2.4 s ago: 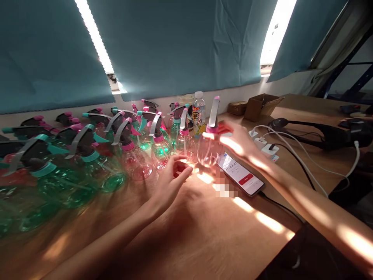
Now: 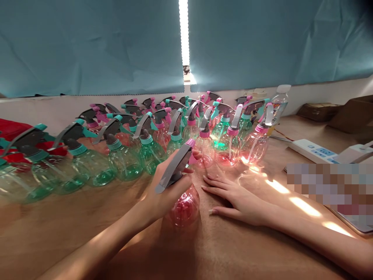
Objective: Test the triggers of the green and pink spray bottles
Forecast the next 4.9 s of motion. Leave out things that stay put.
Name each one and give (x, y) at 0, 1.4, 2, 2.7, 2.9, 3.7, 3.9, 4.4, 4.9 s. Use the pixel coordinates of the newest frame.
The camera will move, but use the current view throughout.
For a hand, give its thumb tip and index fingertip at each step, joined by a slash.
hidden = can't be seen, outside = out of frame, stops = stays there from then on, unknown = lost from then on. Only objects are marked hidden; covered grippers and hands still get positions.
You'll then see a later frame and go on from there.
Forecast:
left hand: (190, 177)/(187, 171) (187, 174)/(190, 175) (187, 172)/(191, 168) (190, 171)/(192, 166) (190, 174)/(192, 167) (192, 176)/(199, 148) (191, 177)/(198, 148) (188, 179)/(198, 171) (187, 176)/(193, 171)

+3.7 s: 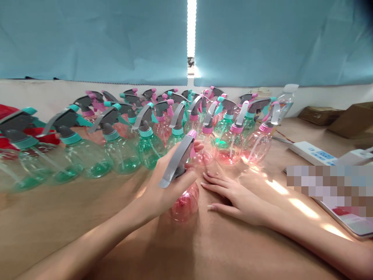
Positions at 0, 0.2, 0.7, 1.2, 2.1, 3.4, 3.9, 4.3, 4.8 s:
left hand: (193, 172)/(202, 144) (193, 173)/(201, 144) (190, 175)/(200, 167) (189, 172)/(195, 167) (196, 168)/(198, 156) (197, 169)/(200, 149) (197, 169)/(199, 151) (197, 170)/(199, 153) (197, 170)/(198, 157)

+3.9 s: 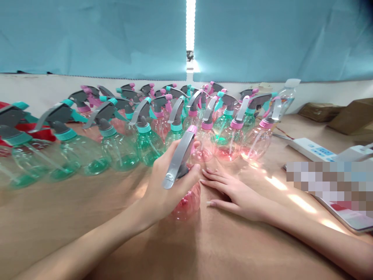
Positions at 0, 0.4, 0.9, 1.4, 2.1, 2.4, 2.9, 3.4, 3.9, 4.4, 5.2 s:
left hand: (196, 166)/(198, 147) (195, 166)/(198, 149) (196, 166)/(196, 153) (194, 167)/(194, 160) unknown

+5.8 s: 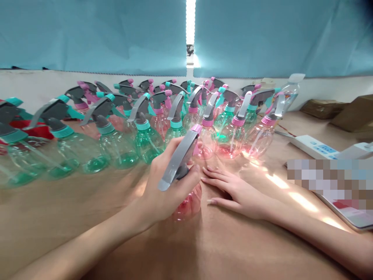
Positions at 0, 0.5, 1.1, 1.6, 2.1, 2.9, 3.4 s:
left hand: (195, 167)/(196, 154) (195, 167)/(196, 153) (195, 166)/(196, 154) (195, 166)/(196, 154) (194, 168)/(195, 154) (191, 168)/(188, 165) (198, 165)/(200, 149)
right hand: (211, 205)/(200, 178) (211, 205)/(199, 178) (210, 205)/(200, 178) (211, 205)/(200, 178) (211, 205)/(200, 177) (211, 205)/(201, 179) (217, 208)/(208, 176)

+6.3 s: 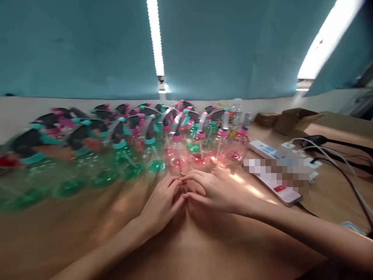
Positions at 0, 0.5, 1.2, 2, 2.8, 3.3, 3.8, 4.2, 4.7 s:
green spray bottle: hidden outside outside outside (163, 200) (145, 190) (142, 183) (145, 181) (145, 180)
left hand: (184, 193)/(188, 187) outside outside (20, 278)/(3, 253) (184, 169)/(181, 159) (158, 171)/(164, 165) (152, 171)/(157, 169) (155, 168)/(161, 159) (155, 168)/(161, 157)
right hand: (187, 195)/(180, 184) (51, 248)/(38, 237) outside outside/(34, 237) (171, 230)/(161, 178) (177, 228)/(164, 188) (175, 222)/(167, 188) (176, 203)/(170, 187) (177, 201)/(171, 187)

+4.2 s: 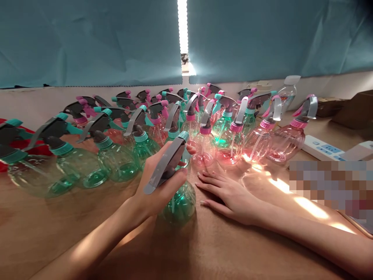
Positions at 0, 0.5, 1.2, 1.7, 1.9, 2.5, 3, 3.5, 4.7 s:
left hand: (185, 169)/(191, 157) (185, 169)/(192, 154) (186, 167)/(193, 155) (185, 170)/(191, 160) (184, 169)/(185, 167) (182, 170)/(189, 169) (187, 170)/(194, 154) (187, 169)/(195, 153) (184, 168)/(184, 170)

